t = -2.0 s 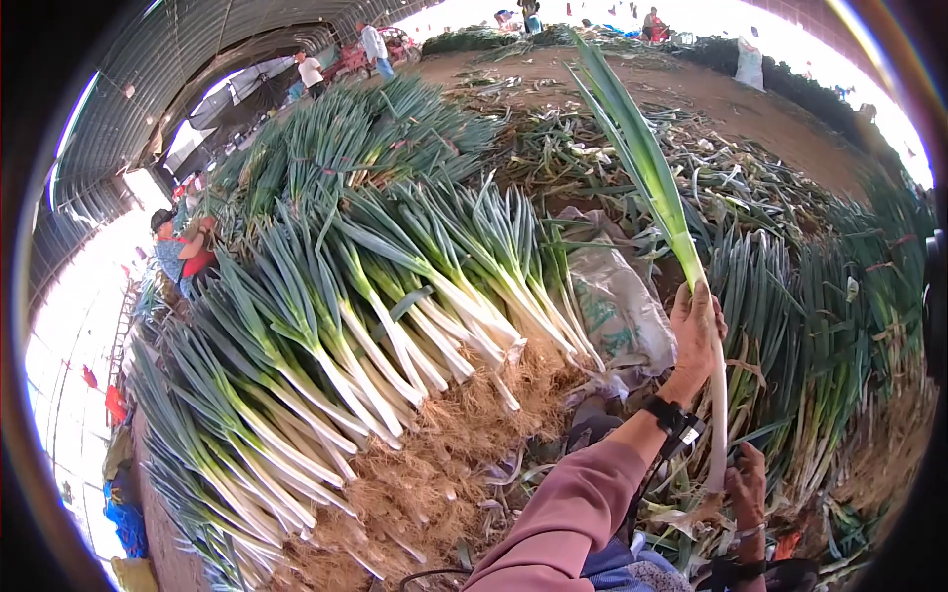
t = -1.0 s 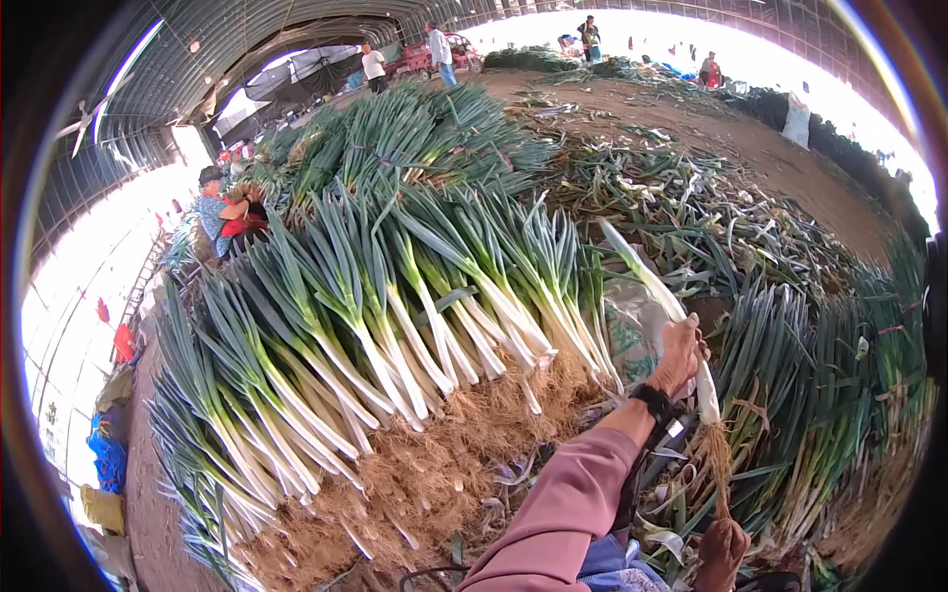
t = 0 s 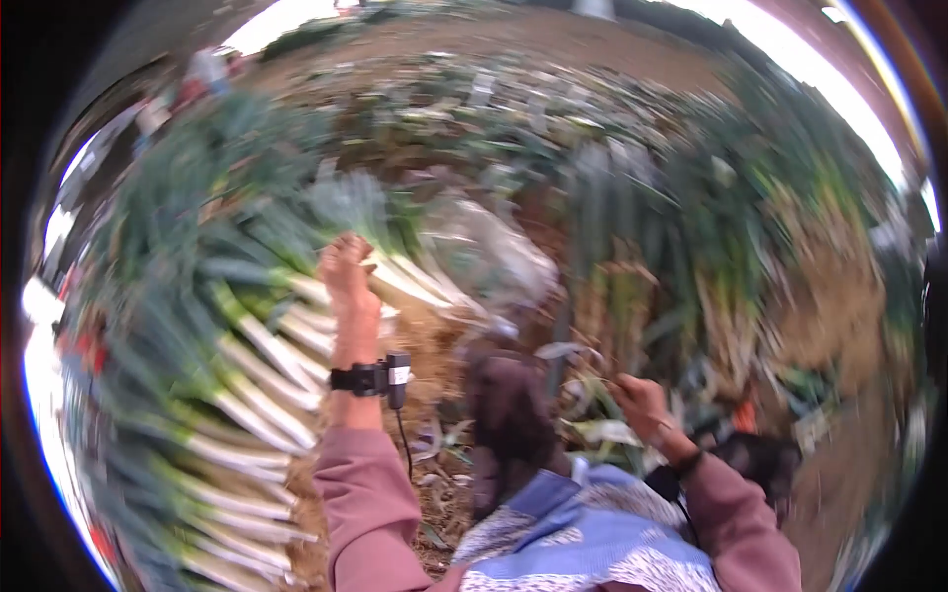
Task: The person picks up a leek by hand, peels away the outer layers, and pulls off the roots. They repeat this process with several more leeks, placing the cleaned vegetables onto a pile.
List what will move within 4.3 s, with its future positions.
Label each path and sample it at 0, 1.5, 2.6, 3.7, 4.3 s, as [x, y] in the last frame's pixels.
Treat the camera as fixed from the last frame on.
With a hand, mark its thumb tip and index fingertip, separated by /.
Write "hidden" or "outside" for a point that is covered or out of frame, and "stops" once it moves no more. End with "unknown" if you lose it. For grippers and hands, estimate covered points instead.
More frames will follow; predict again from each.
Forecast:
leek: hidden [667, 283] [605, 262] [616, 233] [638, 201]
left hand: [357, 241]/[358, 242] [634, 285]/[635, 297] [595, 278]/[597, 271] [628, 254]/[618, 240] [668, 359]/[668, 352]
right hand: [614, 393]/[615, 389] [664, 345]/[656, 346] [668, 357]/[676, 347] [638, 339]/[640, 333] [689, 303]/[674, 306]

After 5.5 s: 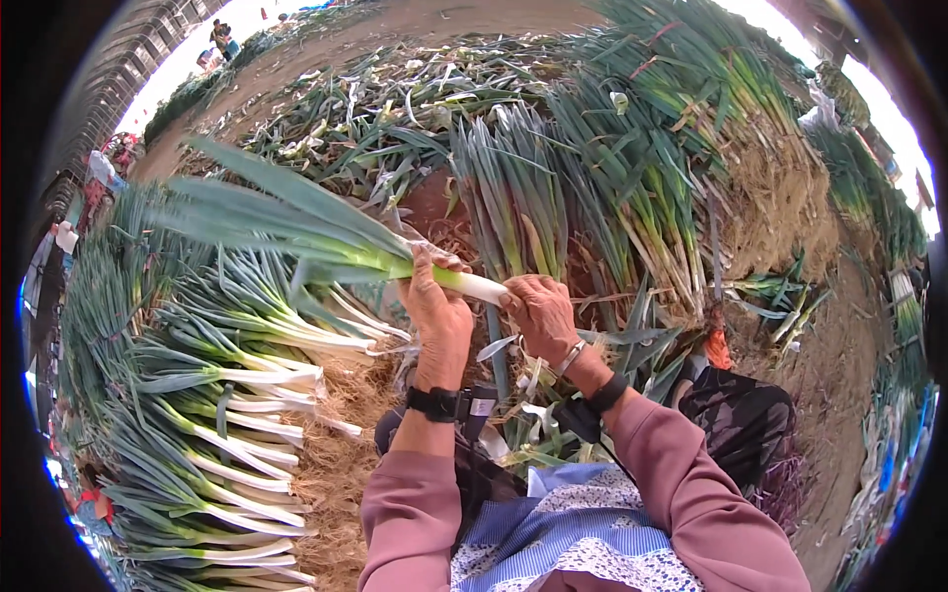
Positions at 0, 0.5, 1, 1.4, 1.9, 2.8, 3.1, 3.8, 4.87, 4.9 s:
leek: [406, 268] [416, 259] [378, 251] [405, 256] [433, 255] [408, 255] [404, 233] [405, 229] [382, 226] [379, 228]
left hand: [415, 248]/[418, 252] [410, 232]/[422, 242] [359, 227]/[370, 230] [387, 228]/[408, 237] [417, 238]/[440, 240] [391, 225]/[414, 228] [390, 221]/[415, 222] [403, 221]/[414, 229] [367, 224]/[408, 224] [367, 222]/[408, 222]
right hand: [502, 302]/[506, 287] [528, 372]/[538, 376] [559, 370]/[564, 353] [503, 372]/[493, 370] [533, 345]/[513, 334] [633, 491]/[645, 489] [583, 389]/[588, 366] [519, 336]/[518, 329] [577, 311]/[572, 313] [586, 321]/[582, 323]

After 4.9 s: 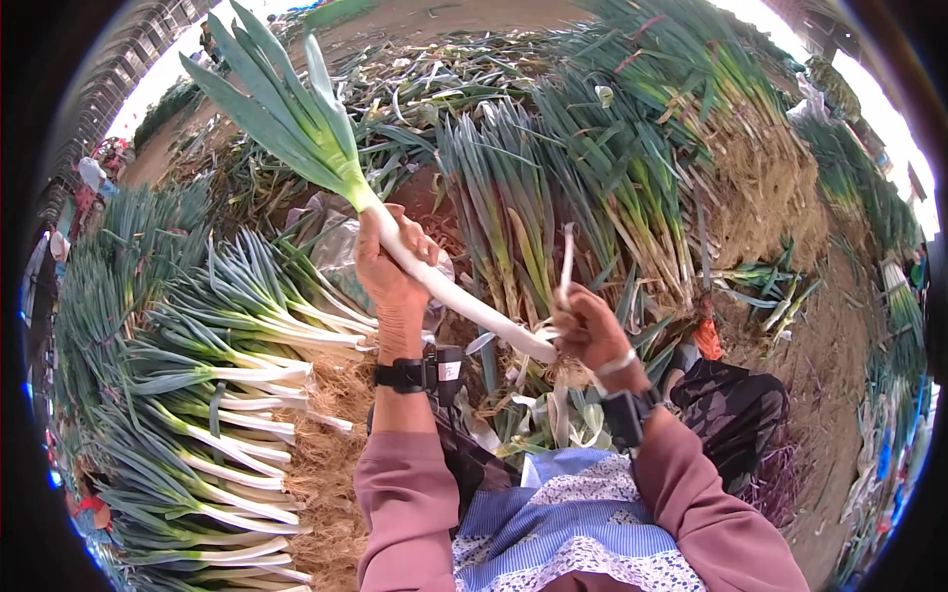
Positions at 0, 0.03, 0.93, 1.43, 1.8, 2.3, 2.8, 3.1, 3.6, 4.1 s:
leek: [375, 215] [372, 217] [395, 206] [419, 199] [410, 210] [409, 237] [351, 239] [367, 225] [345, 228] [335, 244]
left hand: [360, 212]/[400, 213] [360, 210]/[401, 211] [373, 208]/[411, 215] [395, 215]/[442, 227] [402, 215]/[444, 225] [383, 220]/[421, 224] [399, 260]/[354, 241] [364, 234]/[387, 231] [361, 242]/[380, 232] [330, 231]/[338, 245]
right hand: [569, 300]/[564, 302] [578, 310]/[575, 312] [540, 338]/[541, 334] [533, 367]/[535, 371] [535, 355]/[525, 347] [627, 379]/[609, 375] [538, 353]/[535, 301] [518, 325]/[519, 308] [520, 355]/[520, 348] [498, 341]/[505, 296]

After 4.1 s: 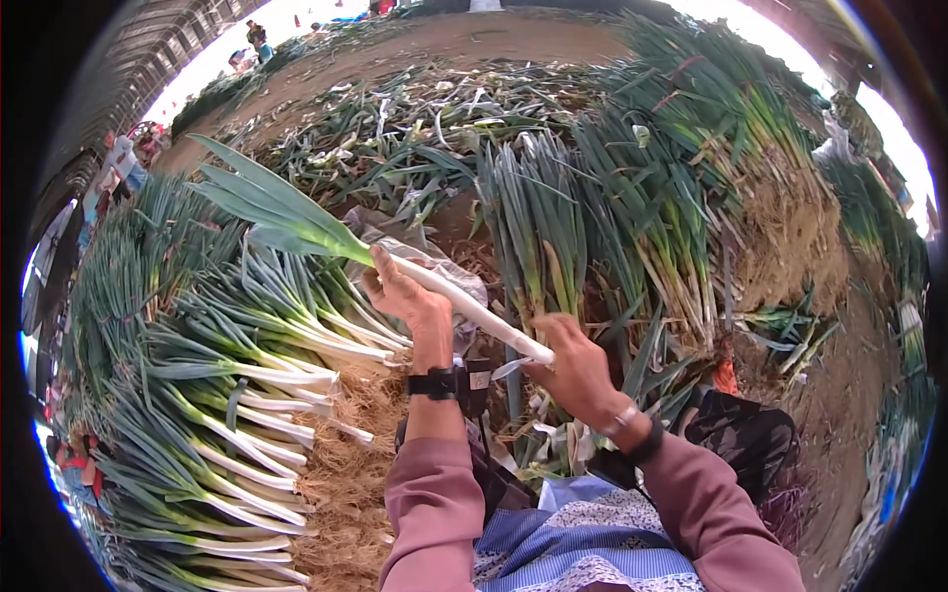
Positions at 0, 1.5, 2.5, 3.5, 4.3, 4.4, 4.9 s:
leek: [379, 259] [406, 258] [186, 347] hidden hidden hidden hidden
leek: hidden hidden hidden [558, 265] [544, 256] [559, 255] [641, 247]
left hand: [375, 246]/[381, 261] [464, 269]/[459, 272] [210, 340]/[210, 345] [465, 286]/[471, 284] [484, 338]/[498, 342] [487, 337]/[498, 339] [535, 286]/[536, 287]
right hand: [529, 366]/[539, 324] [536, 348]/[540, 336] [658, 486]/[659, 490] [581, 393]/[583, 391] [545, 343]/[549, 339] [562, 333]/[562, 341] [616, 348]/[607, 364]

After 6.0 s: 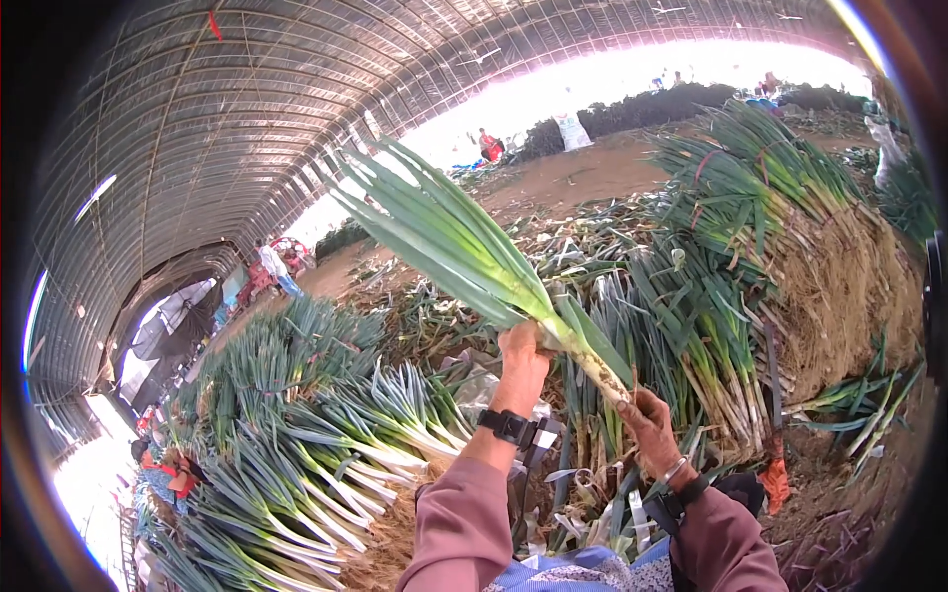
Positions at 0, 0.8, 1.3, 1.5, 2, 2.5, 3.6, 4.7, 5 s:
leek: [548, 320] [478, 353] [507, 330] [496, 339] [525, 311] [503, 350] [523, 374] [444, 379] [428, 385]
left hand: [535, 324]/[538, 317] [442, 323]/[470, 324] [455, 284]/[491, 282] [469, 299]/[462, 298] [495, 311]/[500, 310] [520, 331]/[520, 338] [547, 372]/[548, 382] [445, 365]/[439, 371] [455, 377]/[449, 383]
right hand: [622, 406]/[622, 407] [595, 453]/[583, 486] [593, 449]/[587, 460] [590, 444]/[599, 429] [595, 427]/[595, 427] [609, 435]/[629, 424] [573, 428]/[564, 418] [569, 500]/[572, 451] [519, 471]/[530, 455]

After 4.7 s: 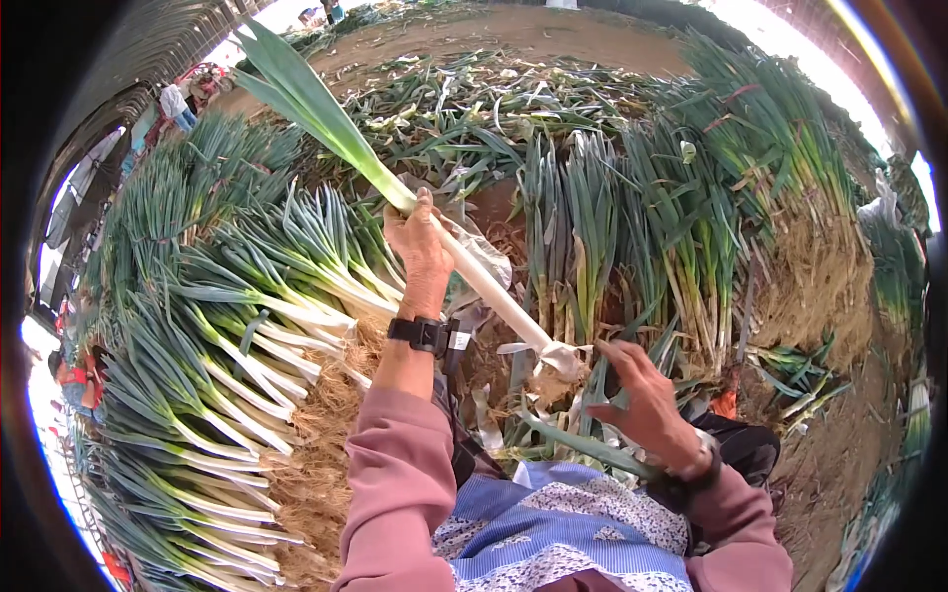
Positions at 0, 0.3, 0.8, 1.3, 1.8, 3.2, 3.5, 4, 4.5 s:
leek: [415, 210] [414, 220] [387, 224] [389, 230] [449, 241] [190, 428] hidden hidden hidden
left hand: [425, 190]/[411, 199] [443, 211]/[427, 218] [410, 211]/[398, 218] [414, 223]/[401, 231] [456, 230]/[454, 234] [200, 430]/[190, 431] [299, 255]/[306, 249] [467, 273]/[476, 276] [499, 317]/[509, 319]
right hand: [598, 415]/[616, 353] [526, 363]/[543, 343] [601, 439]/[608, 404] [533, 376]/[526, 391] [650, 501]/[648, 511] [637, 394]/[649, 384] [643, 412]/[643, 405] [558, 437]/[560, 435] [542, 339]/[552, 336]

